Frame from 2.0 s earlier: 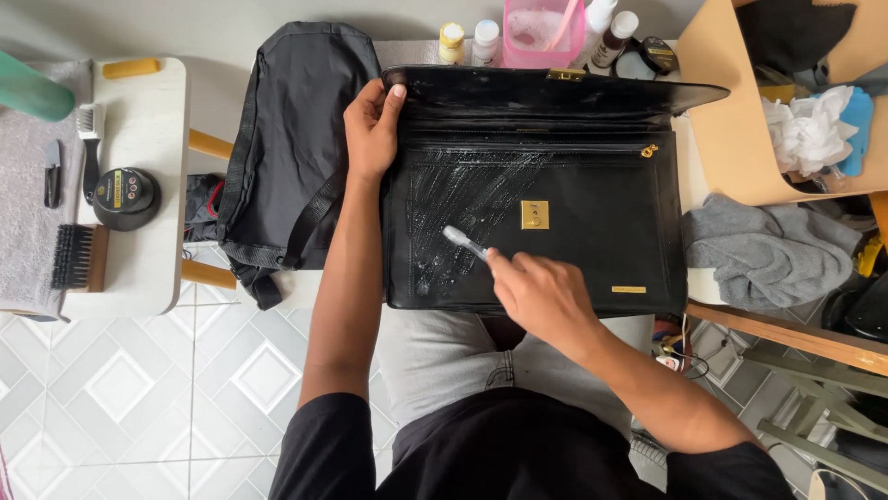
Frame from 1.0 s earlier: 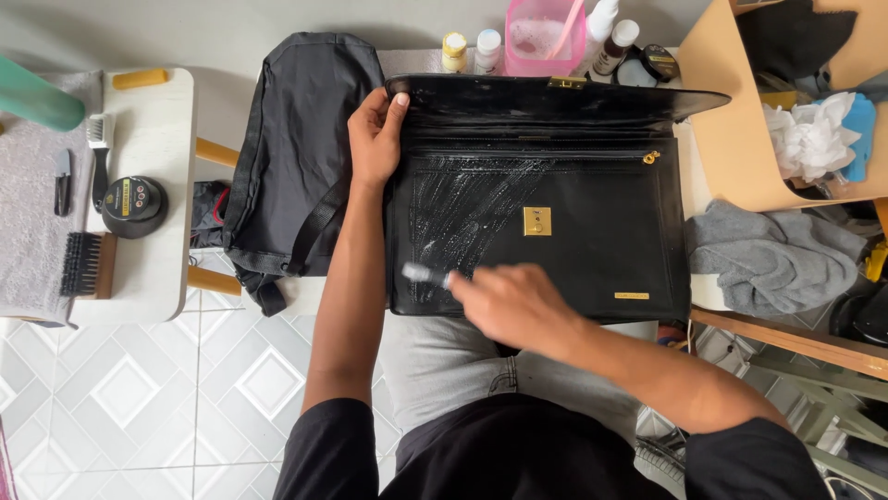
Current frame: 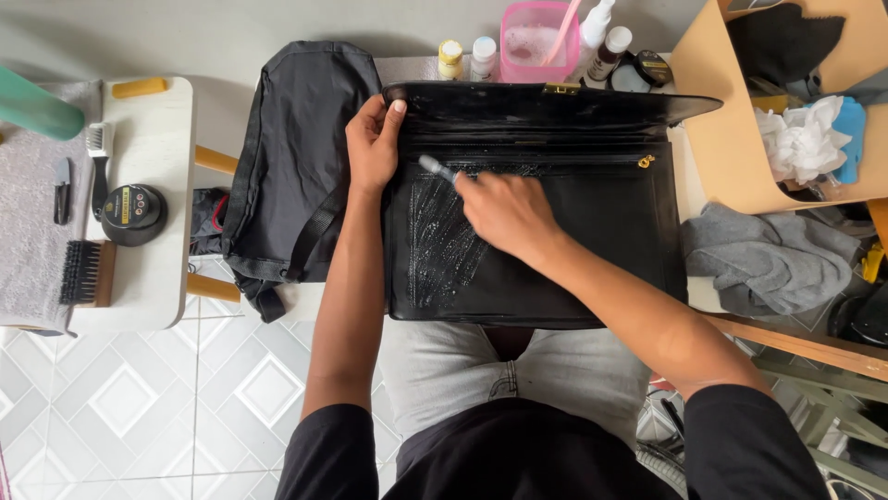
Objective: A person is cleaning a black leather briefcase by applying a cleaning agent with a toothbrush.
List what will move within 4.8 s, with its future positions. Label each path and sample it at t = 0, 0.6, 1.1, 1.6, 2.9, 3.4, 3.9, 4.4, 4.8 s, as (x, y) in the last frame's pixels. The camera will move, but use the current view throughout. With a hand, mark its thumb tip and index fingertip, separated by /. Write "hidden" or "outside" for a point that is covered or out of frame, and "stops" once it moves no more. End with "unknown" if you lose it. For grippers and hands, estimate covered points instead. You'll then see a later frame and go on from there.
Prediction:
gray toothbrush with white bristles: (447, 174) (485, 190) (476, 243) (520, 183) (458, 221) (462, 194) (462, 172) (437, 190) (449, 164)
right hand: (474, 193)/(458, 184) (509, 216)/(499, 206) (503, 265)/(502, 263) (540, 217)/(535, 197) (489, 234)/(476, 235) (488, 209)/(479, 205) (485, 196)/(472, 190) (462, 200)/(455, 206) (479, 179)/(463, 181)

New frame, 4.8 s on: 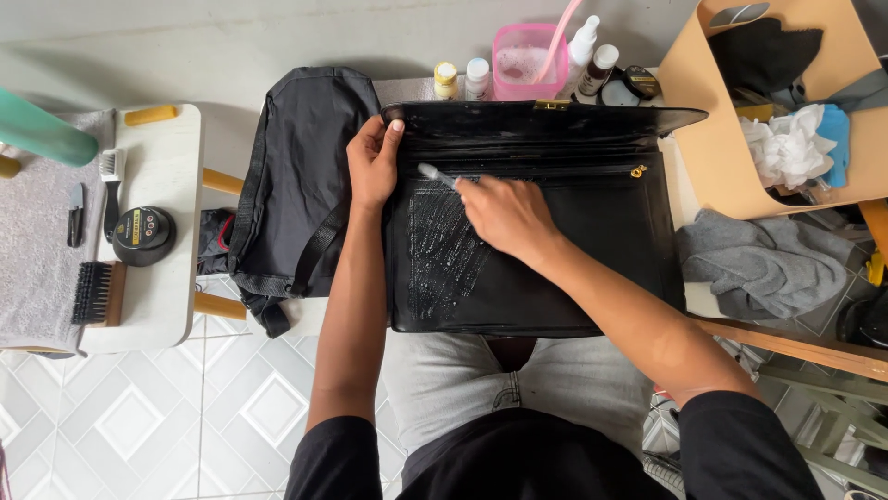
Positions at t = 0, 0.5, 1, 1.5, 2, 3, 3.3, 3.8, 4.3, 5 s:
gray toothbrush with white bristles: (447, 181) (443, 221) (532, 212) (538, 216) (498, 261) (556, 41) (567, 63) (580, 129) (522, 248) (500, 270)
left hand: (401, 121)/(407, 127) (400, 122)/(406, 128) (385, 112)/(392, 120) (398, 124)/(404, 134) (397, 131)/(406, 130) (396, 150)/(409, 136) (396, 144)/(408, 131) (395, 128)/(402, 130) stops
right hand: (476, 194)/(460, 196) (472, 235)/(468, 235) (555, 231)/(547, 216) (562, 235)/(546, 219) (528, 274)/(514, 269) (582, 36)/(578, 42) (588, 64)/(584, 74) (634, 157)/(610, 143) (546, 271)/(543, 270) (526, 286)/(515, 273)

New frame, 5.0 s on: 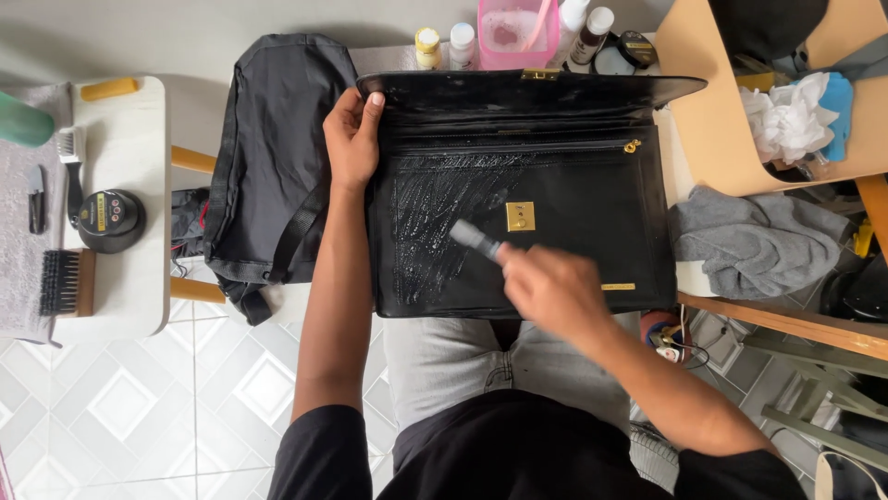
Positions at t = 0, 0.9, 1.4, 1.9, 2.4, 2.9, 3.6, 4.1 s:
gray toothbrush with white bristles: (487, 247) (447, 291) (483, 268) (506, 249) (489, 282) (484, 271) (442, 288) (425, 292)
right hand: (514, 263)/(503, 250) (475, 306)/(465, 296) (511, 285)/(498, 272) (538, 270)/(527, 255) (521, 299)/(507, 294) (513, 289)/(502, 285) (474, 305)/(457, 292) (457, 307)/(435, 294)

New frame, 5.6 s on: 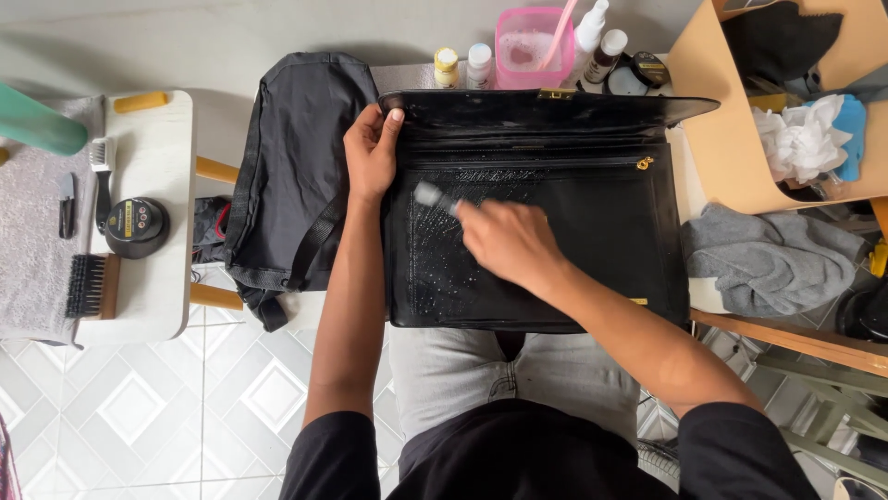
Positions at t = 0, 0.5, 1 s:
gray toothbrush with white bristles: (447, 204) (440, 203) (450, 222)
right hand: (474, 225)/(464, 217) (468, 220)/(464, 219) (480, 235)/(474, 237)

